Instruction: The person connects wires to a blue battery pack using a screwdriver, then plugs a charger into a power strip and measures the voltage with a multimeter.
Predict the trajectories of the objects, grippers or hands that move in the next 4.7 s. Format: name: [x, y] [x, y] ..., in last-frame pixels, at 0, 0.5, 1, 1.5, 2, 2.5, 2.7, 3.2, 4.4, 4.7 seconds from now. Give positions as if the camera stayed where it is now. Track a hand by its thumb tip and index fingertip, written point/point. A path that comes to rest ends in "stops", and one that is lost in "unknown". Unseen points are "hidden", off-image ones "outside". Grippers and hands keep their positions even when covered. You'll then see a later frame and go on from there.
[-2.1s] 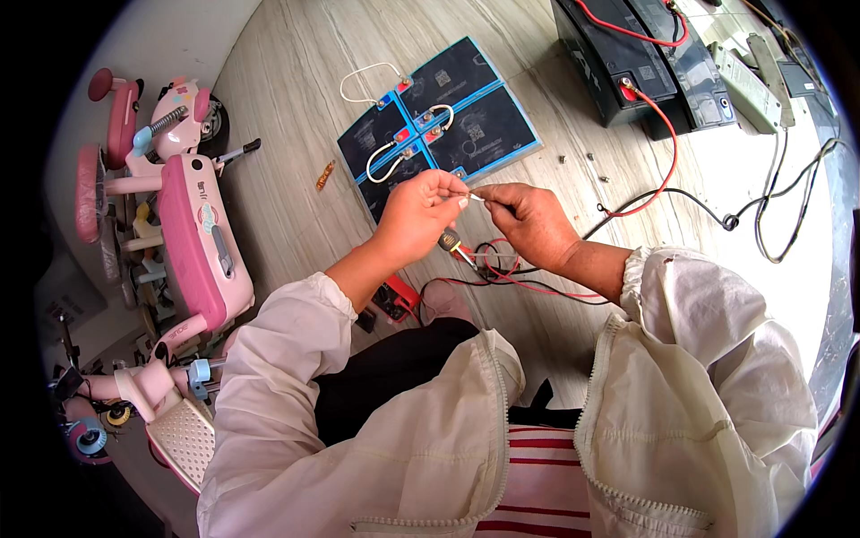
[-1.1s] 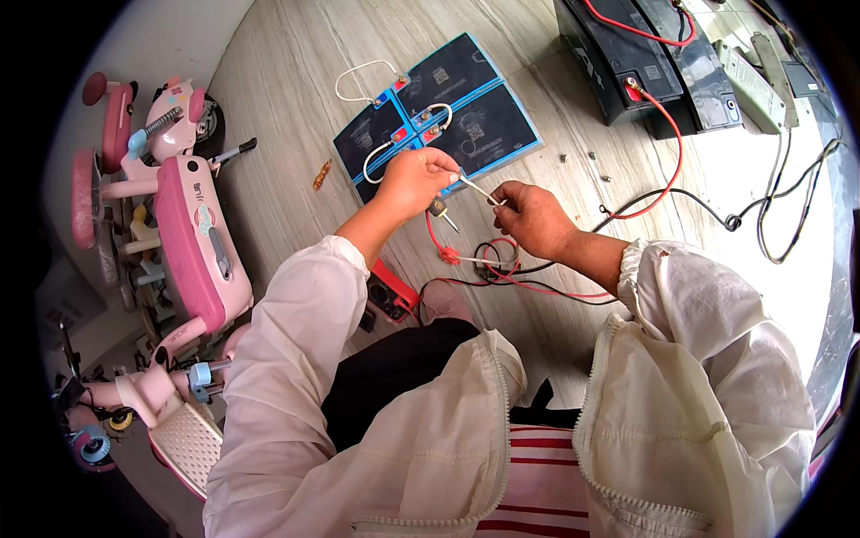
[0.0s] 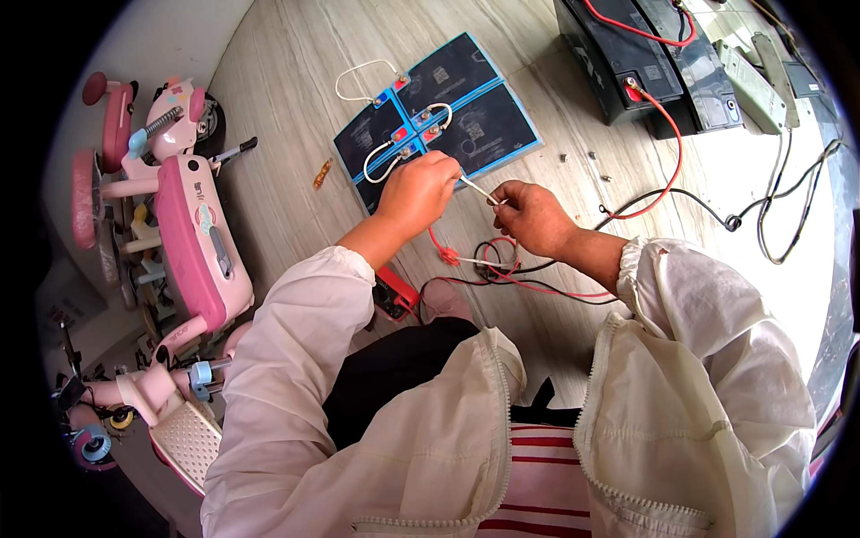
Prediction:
yellow and black screwdriver: [439, 214] [439, 214] [439, 214] [405, 168] [425, 177] [424, 173] [424, 172] [424, 173] [438, 175] [435, 177]
red connector with white and red leads: [449, 254] [448, 255] [448, 255] [449, 256] [449, 255] [448, 255] [448, 254] [449, 255] [388, 275] [388, 275]
left hand: [456, 178]/[455, 174] [456, 177]/[450, 174] [451, 176]/[446, 168] [415, 173]/[414, 160] [437, 183]/[433, 168] [435, 178]/[430, 164] [435, 177]/[431, 163] [435, 175]/[431, 162] [466, 188]/[461, 158] [463, 196]/[449, 169]
right hand: [499, 209]/[495, 209] [501, 206]/[497, 205] [500, 206]/[496, 205] [502, 205]/[498, 204] [503, 204]/[499, 203] [503, 204]/[499, 203] [502, 204]/[498, 203] [502, 205]/[498, 204] [467, 184]/[414, 164] [460, 173]/[430, 157]

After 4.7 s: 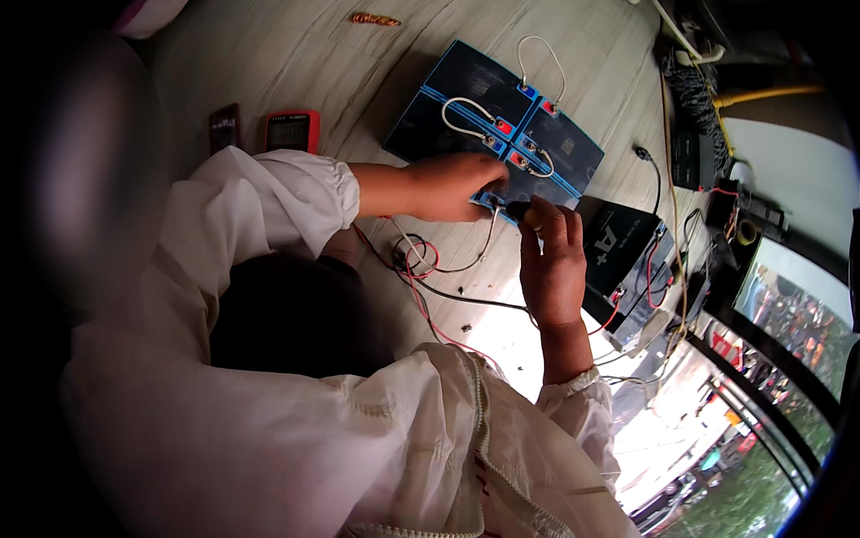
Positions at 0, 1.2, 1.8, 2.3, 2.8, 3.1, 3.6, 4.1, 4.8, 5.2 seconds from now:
left hand: [484, 218]/[500, 194] [464, 223]/[502, 215] stops
right hand: [528, 227]/[535, 201] [518, 219]/[534, 208] [504, 221]/[530, 203] [508, 214]/[529, 200] [510, 216]/[547, 215] [509, 215]/[536, 212] [514, 212]/[545, 217] [505, 211]/[534, 209] [515, 216]/[542, 216] [506, 213]/[537, 211]

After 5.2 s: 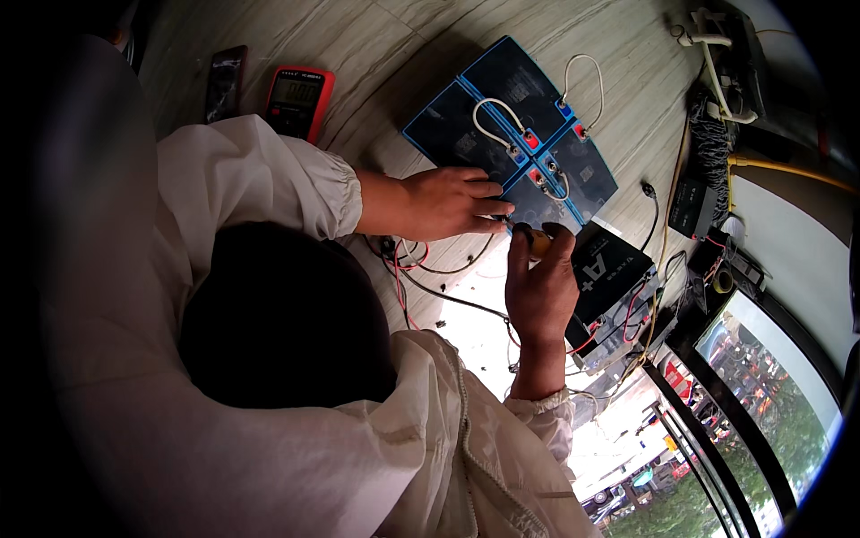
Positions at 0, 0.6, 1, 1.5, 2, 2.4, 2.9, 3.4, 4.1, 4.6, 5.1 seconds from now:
left hand: [466, 223]/[503, 226] [468, 223]/[503, 225] [468, 223]/[503, 226] [468, 222]/[502, 225] [467, 222]/[497, 224] [465, 222]/[502, 225] [463, 221]/[503, 225] [463, 220]/[502, 225] [464, 219]/[499, 225] [464, 211]/[499, 202] [459, 204]/[496, 182]
right hand: [515, 231]/[546, 236] [517, 235]/[547, 245] [517, 232]/[546, 241] [527, 234]/[549, 245] [517, 226]/[547, 237] [513, 242]/[534, 236] [518, 234]/[532, 232] [524, 232]/[539, 234] [525, 226]/[523, 226] stops

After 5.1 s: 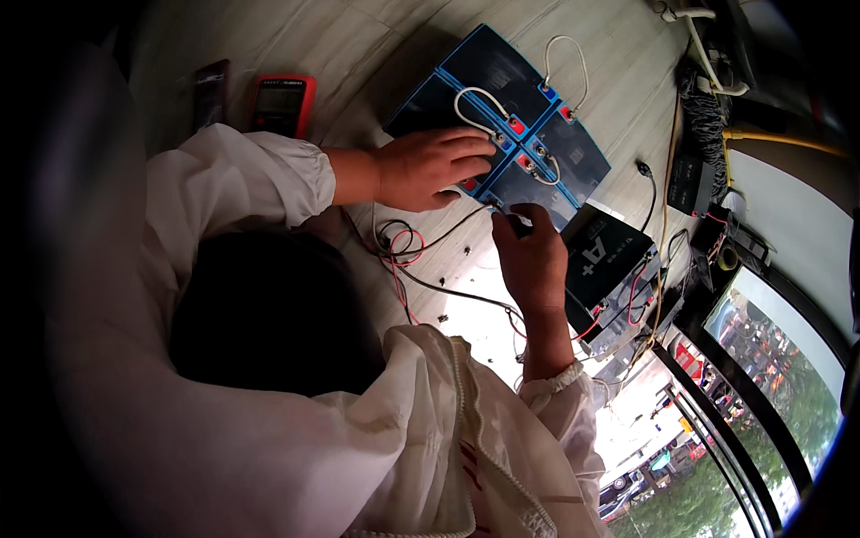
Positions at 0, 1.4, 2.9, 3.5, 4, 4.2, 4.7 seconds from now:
yellow and black screwdriver: [517, 223] [515, 227] [515, 222] [527, 212] [543, 251] [501, 272] [472, 360]
red connector with white and red leads: [375, 222] [372, 168] [369, 176] [365, 182] [374, 142] [369, 174] [369, 174]
left hand: [450, 196]/[485, 171] [470, 217]/[469, 228] [492, 215]/[488, 231] [488, 233]/[486, 247] [455, 220]/[449, 230] [402, 158]/[405, 164] [329, 183]/[356, 161]
right hand: [502, 220]/[515, 218] [505, 213]/[506, 218] [499, 221]/[518, 218] [514, 205]/[515, 218] [533, 250]/[531, 251] [498, 273]/[496, 269] [471, 368]/[470, 350]

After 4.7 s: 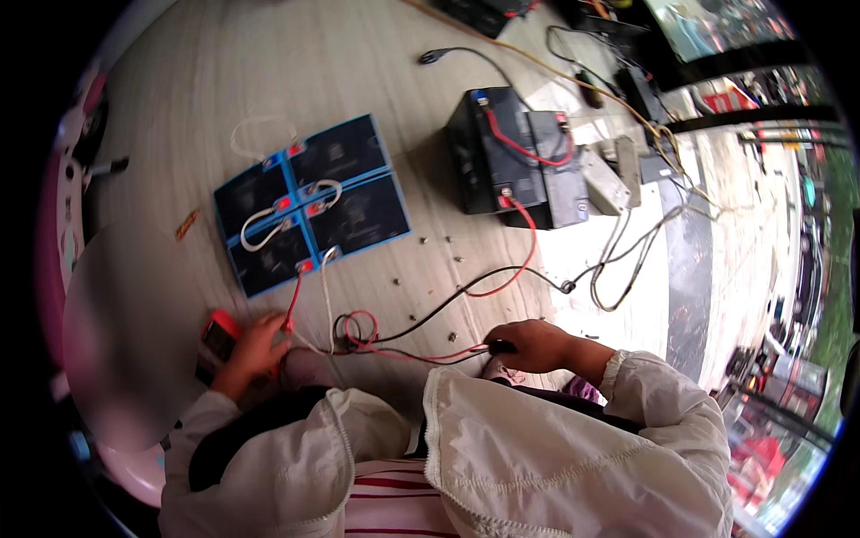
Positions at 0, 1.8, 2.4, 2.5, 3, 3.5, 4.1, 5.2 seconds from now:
yellow and black screwdriver: [500, 347] hidden hidden hidden hidden hidden [606, 355] [606, 355]
white power strip: [629, 171] [630, 180] [646, 235] [638, 242] [630, 254] [622, 267] stops
black power cord with mains plug: [484, 58] [484, 58] [484, 58] [484, 58] [484, 58] [492, 80] [710, 210] hidden
black charger with output cable and plug: [654, 167] [654, 167] [654, 167] [654, 167] [654, 167] [654, 167] [654, 167] [645, 224]
right hand: [503, 355]/[491, 341] [620, 219]/[637, 210] [631, 266]/[646, 261] [617, 273]/[636, 268] [611, 170]/[610, 157] [526, 120]/[530, 118] [678, 244]/[673, 235] [499, 346]/[495, 330]

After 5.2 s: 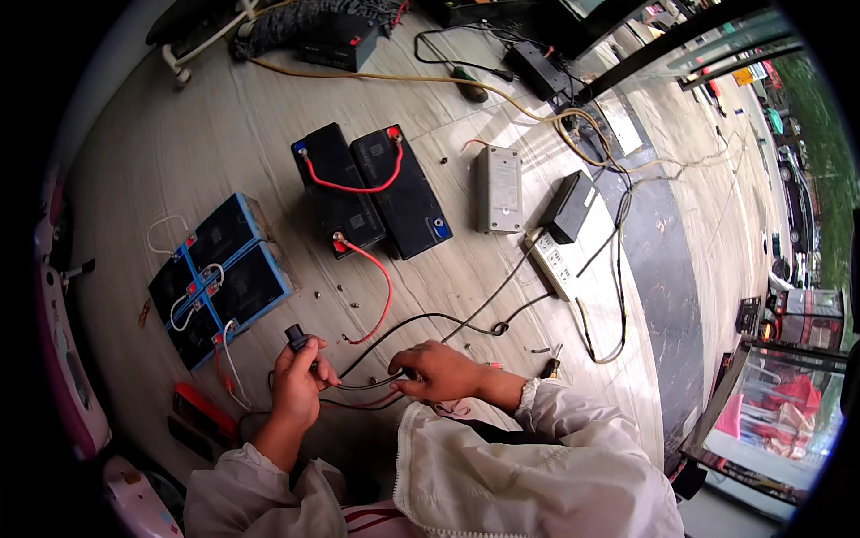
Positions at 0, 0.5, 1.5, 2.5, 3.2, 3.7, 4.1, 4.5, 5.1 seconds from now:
red connector with white and red leads: [228, 385] [228, 385] [228, 385] [228, 385] [228, 385] [284, 386] [267, 362] [275, 376] [268, 380]
knotted black wire: [500, 328] [500, 328] [460, 337] [529, 380] hidden hidden hidden hidden hidden
left hand: [308, 339]/[320, 342] [260, 329]/[277, 331] [252, 316]/[273, 318] [322, 346]/[334, 339] [208, 380]/[206, 369] [280, 385]/[287, 376] [249, 359]/[273, 350] [267, 366]/[284, 365] [256, 358]/[278, 363]
right hand: [399, 387]/[397, 370] [529, 329]/[525, 312] [437, 350]/[430, 340] [504, 294]/[497, 282] [338, 385]/[340, 384] [351, 393]/[353, 386] [288, 370]/[285, 329] [286, 373]/[284, 366] [279, 348]/[288, 357]

